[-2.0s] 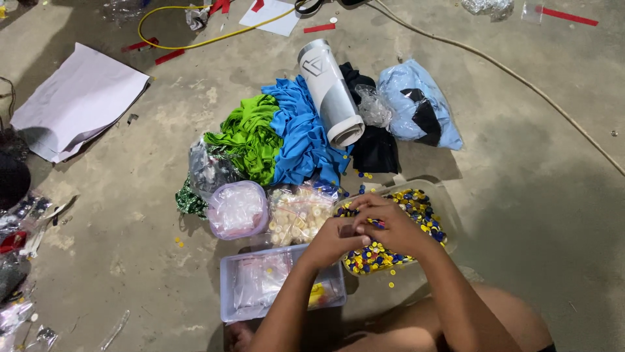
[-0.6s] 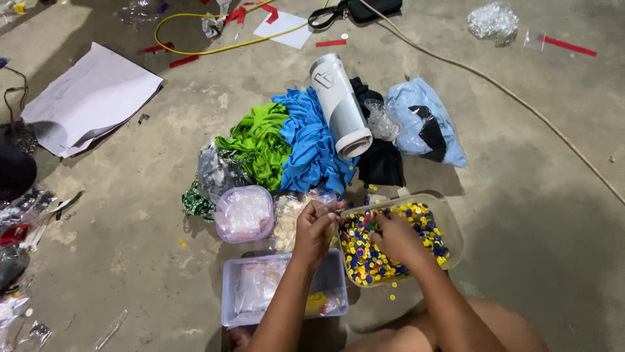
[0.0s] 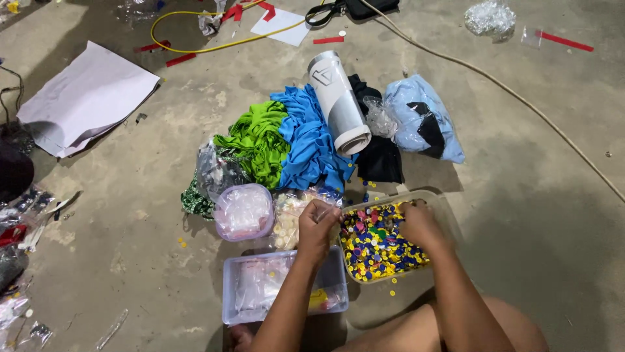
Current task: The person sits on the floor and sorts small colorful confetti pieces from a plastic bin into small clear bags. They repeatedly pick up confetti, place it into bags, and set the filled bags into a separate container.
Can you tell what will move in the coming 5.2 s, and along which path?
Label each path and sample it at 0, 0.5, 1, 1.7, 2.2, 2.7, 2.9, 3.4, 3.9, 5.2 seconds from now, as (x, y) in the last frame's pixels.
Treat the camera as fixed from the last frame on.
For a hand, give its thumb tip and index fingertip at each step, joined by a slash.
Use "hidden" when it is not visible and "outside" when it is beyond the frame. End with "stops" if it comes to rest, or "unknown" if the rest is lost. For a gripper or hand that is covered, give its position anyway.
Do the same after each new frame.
small clear bag of cream buttons: (324, 215) (328, 215) (325, 218) (325, 216) (328, 216) (330, 217) (330, 217) (331, 216) (358, 239) (357, 242)
left hand: (342, 209)/(332, 215) (343, 209)/(337, 202) (344, 211)/(338, 213) (339, 207)/(336, 212) (346, 210)/(340, 212) (348, 211)/(342, 213) (348, 211)/(342, 213) (350, 213)/(343, 214) (366, 239)/(356, 236) (365, 247)/(353, 236)
right hand: (402, 225)/(401, 210) (370, 250)/(362, 230) (388, 218)/(398, 218) (373, 197)/(380, 207) (393, 197)/(385, 208) (392, 216)/(393, 212) (394, 225)/(391, 212) (384, 231)/(384, 225) (386, 235)/(384, 226) (387, 237)/(385, 235)

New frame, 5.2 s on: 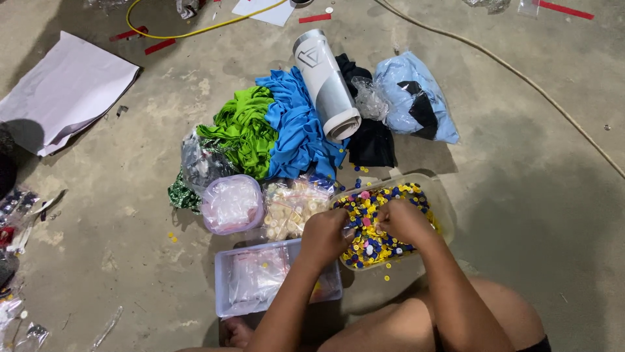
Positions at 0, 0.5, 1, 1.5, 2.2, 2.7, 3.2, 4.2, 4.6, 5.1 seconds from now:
small clear bag of cream buttons: (349, 232) (348, 231) (349, 226) (349, 229) (356, 224) (341, 217) (334, 223) stops
left hand: (357, 236)/(345, 225) (355, 236)/(345, 224) (363, 232)/(353, 223) (357, 235)/(349, 225) (361, 225)/(367, 212) (345, 203)/(333, 212) (321, 197)/(339, 193) (322, 197)/(338, 198) stops
right hand: (380, 224)/(378, 222) (381, 228)/(382, 222) (358, 217)/(356, 218) (378, 220)/(378, 218) (359, 208)/(360, 217) (354, 239)/(359, 208) (404, 213)/(403, 205) (415, 217)/(407, 216) (412, 232)/(417, 225) (405, 209)/(394, 198)

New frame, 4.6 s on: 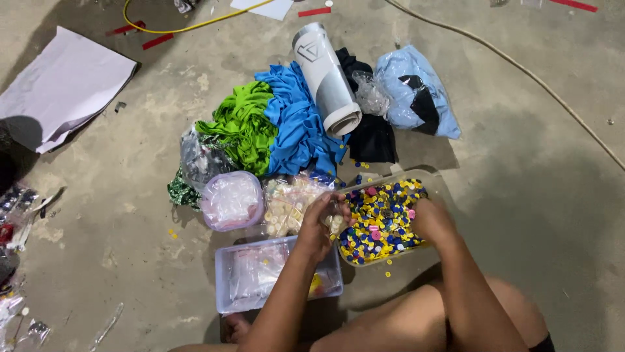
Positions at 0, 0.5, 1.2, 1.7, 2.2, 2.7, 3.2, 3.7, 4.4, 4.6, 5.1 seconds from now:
small clear bag of cream buttons: (334, 220) (332, 219) (333, 219) (330, 218) (315, 199) (315, 200) (316, 199) (322, 202) (340, 215) (351, 222) (352, 224)
left hand: (326, 195)/(340, 197) (326, 194)/(341, 197) (327, 193)/(340, 196) (330, 194)/(340, 199) (330, 193)/(326, 192) (328, 192)/(328, 191) (331, 193)/(331, 192) (336, 197)/(336, 196) (362, 222)/(351, 216) (370, 236)/(357, 223) (373, 241)/(372, 215)
right hand: (413, 228)/(418, 221) (406, 205)/(395, 194) (414, 210)/(410, 203) (410, 183)/(410, 178) (354, 221)/(360, 195) (361, 230)/(358, 212) (385, 205)/(383, 199) (384, 207)/(385, 203) (384, 197)/(386, 190) (358, 212)/(357, 205) (363, 214)/(343, 209)

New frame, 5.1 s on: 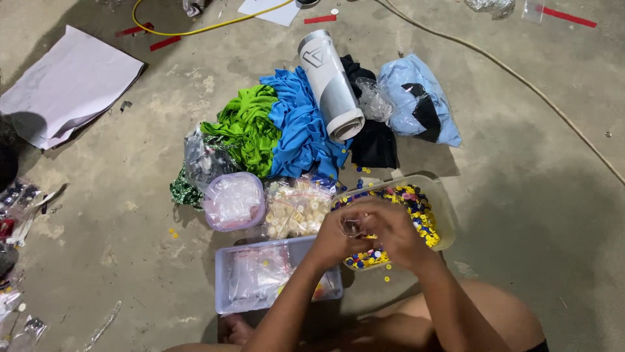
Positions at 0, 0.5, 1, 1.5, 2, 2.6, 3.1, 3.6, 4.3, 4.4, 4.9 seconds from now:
small clear bag of cream buttons: (353, 227) (357, 219) (352, 222) (349, 225) (343, 215) (346, 195) (327, 209) (300, 217) hidden hidden hidden
left hand: (373, 246)/(373, 219) (366, 222)/(368, 213) (347, 201)/(355, 206) (352, 209)/(351, 213) (330, 199)/(334, 199) (346, 206)/(343, 205) (322, 204)/(318, 203) (296, 204)/(292, 209) (281, 208)/(279, 213) (281, 206)/(279, 212) (306, 228)/(308, 213)
right hand: (365, 217)/(345, 212) (362, 212)/(360, 215) (361, 207)/(365, 193) (354, 214)/(359, 206) (342, 222)/(345, 207) (345, 210)/(347, 205) (329, 216)/(329, 207) (300, 201)/(302, 203) (297, 265)/(298, 256) (287, 267)/(291, 264) (313, 242)/(312, 236)

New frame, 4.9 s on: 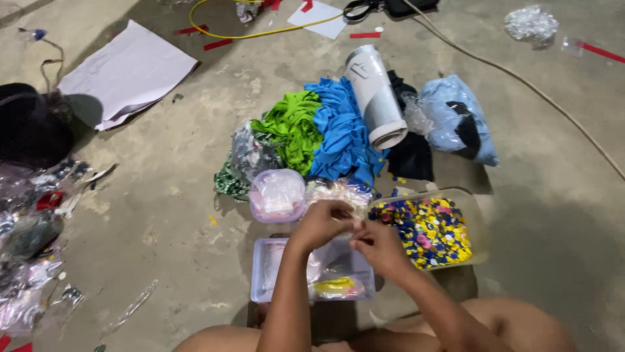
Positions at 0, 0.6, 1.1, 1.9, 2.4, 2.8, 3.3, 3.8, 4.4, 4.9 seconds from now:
small empty clear zip bag: (355, 223) (389, 232) (395, 231) (394, 231) (398, 236) (389, 217) (382, 212) stops
bunch of pink buttons: hidden hidden hidden hidden hidden (431, 244) (431, 244) (431, 244) (431, 244) (426, 224)
left hand: (352, 226)/(353, 213) (402, 225)/(390, 221) (403, 221)/(399, 220) (398, 242)/(401, 233) (411, 250)/(411, 234) (403, 231)/(398, 213) (398, 226)/(389, 203) stops
right hand: (351, 243)/(350, 237) (404, 228)/(401, 214) (403, 225)/(402, 214) (405, 229)/(402, 235) (409, 233)/(406, 242) (427, 215)/(418, 205) (419, 220)/(432, 207) (421, 242)/(418, 234) (430, 228)/(428, 230) (429, 226)/(424, 228)

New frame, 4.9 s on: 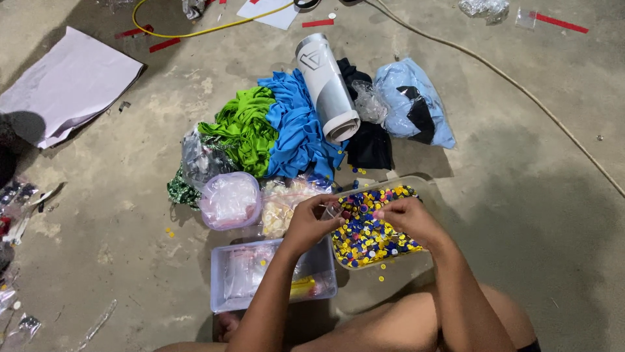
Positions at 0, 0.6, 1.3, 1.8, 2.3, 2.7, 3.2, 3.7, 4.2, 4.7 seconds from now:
bunch of pink buttons: (377, 214) hidden hidden (359, 215) (372, 206) (382, 198) (379, 205) (375, 212) hidden hidden
right hand: (381, 216)/(376, 218) (366, 206)/(366, 203) (371, 212)/(369, 210) (356, 217)/(358, 209) (378, 206)/(380, 207) (383, 193)/(379, 200) (348, 217)/(347, 212) (374, 205)/(365, 201) (354, 208)/(355, 202) (354, 205)/(354, 200)

